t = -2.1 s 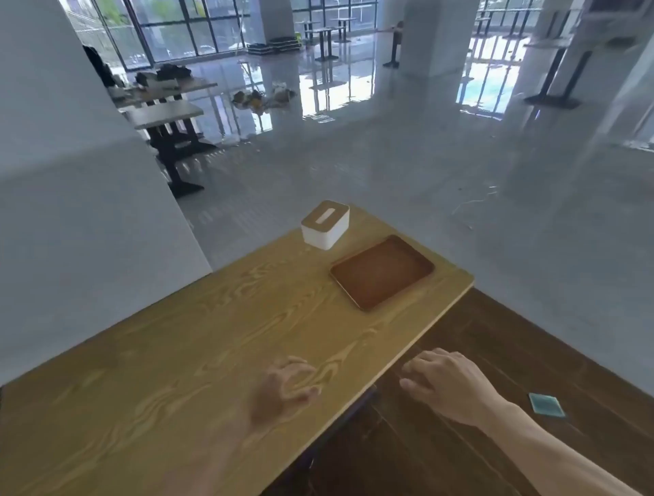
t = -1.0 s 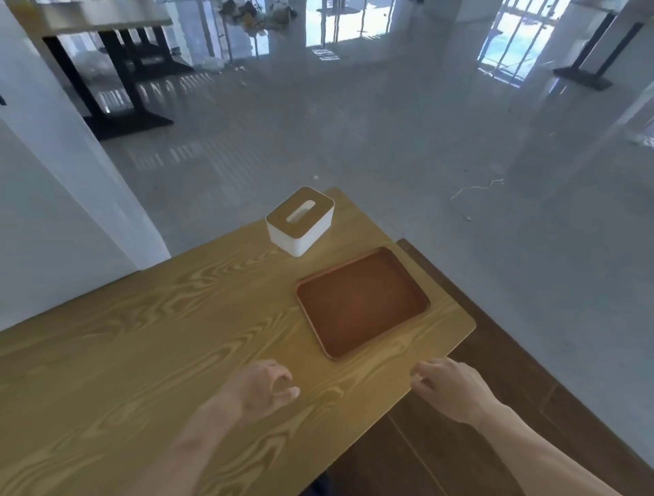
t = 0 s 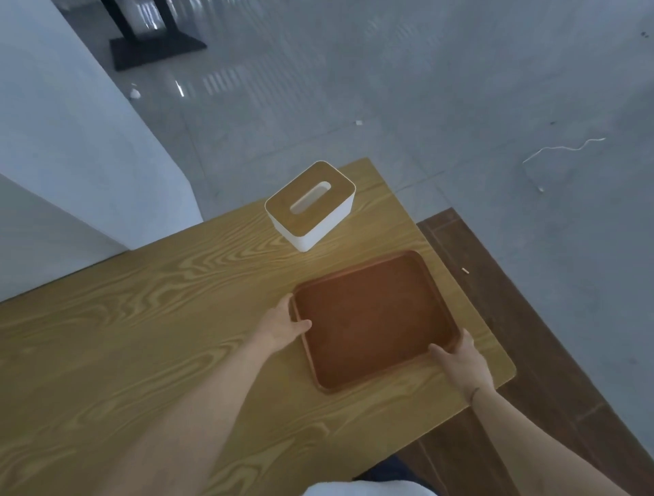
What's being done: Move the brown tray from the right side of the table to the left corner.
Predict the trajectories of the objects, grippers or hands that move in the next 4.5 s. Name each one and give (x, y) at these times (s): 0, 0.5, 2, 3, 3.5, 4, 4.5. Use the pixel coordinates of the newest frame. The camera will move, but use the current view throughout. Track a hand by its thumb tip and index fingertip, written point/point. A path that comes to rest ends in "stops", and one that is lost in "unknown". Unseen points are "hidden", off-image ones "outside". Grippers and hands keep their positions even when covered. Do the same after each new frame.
brown rectangular tray: (375, 320) (372, 319) outside (12, 464) (61, 378) (78, 339) (74, 335)
left hand: (311, 322)/(288, 292) (295, 325)/(288, 289) outside outside outside outside/(4, 326) outside
right hand: (430, 345)/(465, 330) (433, 347)/(455, 321) outside (115, 453)/(136, 408) (134, 402)/(155, 368) (145, 366)/(163, 341) (142, 365)/(165, 318)

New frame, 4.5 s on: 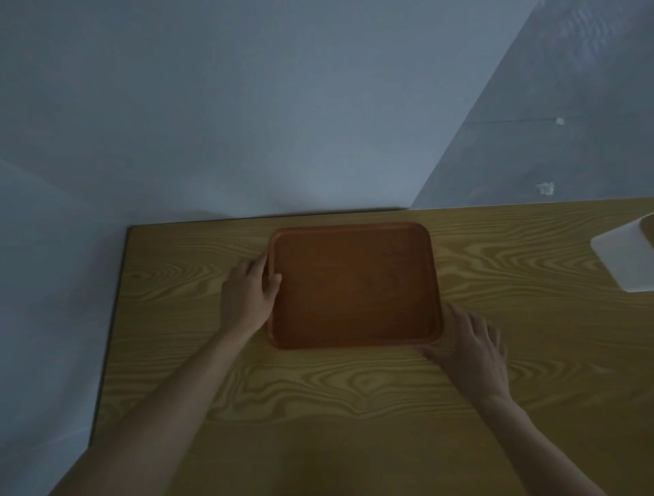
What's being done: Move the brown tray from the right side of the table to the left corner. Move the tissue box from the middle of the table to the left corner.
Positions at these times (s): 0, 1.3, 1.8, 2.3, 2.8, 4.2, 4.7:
brown rectangular tray: (354, 285) (352, 268) stops
white tissue box with wooden lid: (629, 254) (629, 254) (629, 254) (629, 254) (629, 254) outside (632, 241)
left hand: (278, 273)/(266, 255) (290, 327)/(260, 283) (306, 368)/(289, 344) (502, 482)/(477, 424) outside outside outside/(652, 206)
right hand: (418, 348)/(449, 306) (414, 325)/(443, 276) (451, 395)/(464, 368) outside outside outside outside

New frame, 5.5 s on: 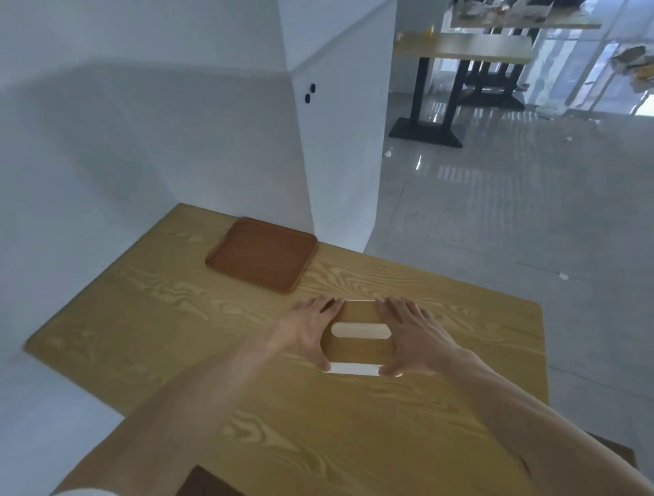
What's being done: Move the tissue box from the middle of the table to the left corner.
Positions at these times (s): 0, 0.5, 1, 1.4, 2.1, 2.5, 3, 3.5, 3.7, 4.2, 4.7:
white tissue box with wooden lid: (361, 335) (174, 373) (96, 371) (111, 317) (150, 265) (151, 251) (154, 250) (145, 242) (150, 247) (158, 234) (169, 213)
left hand: (325, 369)/(335, 295) (132, 421)/(147, 335) (48, 419)/(65, 336) (68, 351)/(87, 285) (113, 282)/(145, 235) (116, 264)/(150, 223) (121, 260)/(150, 222) (119, 272)/(124, 236) (115, 282)/(123, 249) (129, 264)/(136, 234) (141, 234)/(153, 214)
right hand: (371, 372)/(373, 297) (178, 413)/(181, 330) (96, 403)/(100, 327) (114, 341)/(121, 278) (139, 286)/(163, 238) (136, 268)/(165, 227) (141, 266)/(166, 227) (113, 266)/(145, 240) (120, 280)/(146, 257) (139, 263)/(153, 239) (158, 239)/(169, 217)

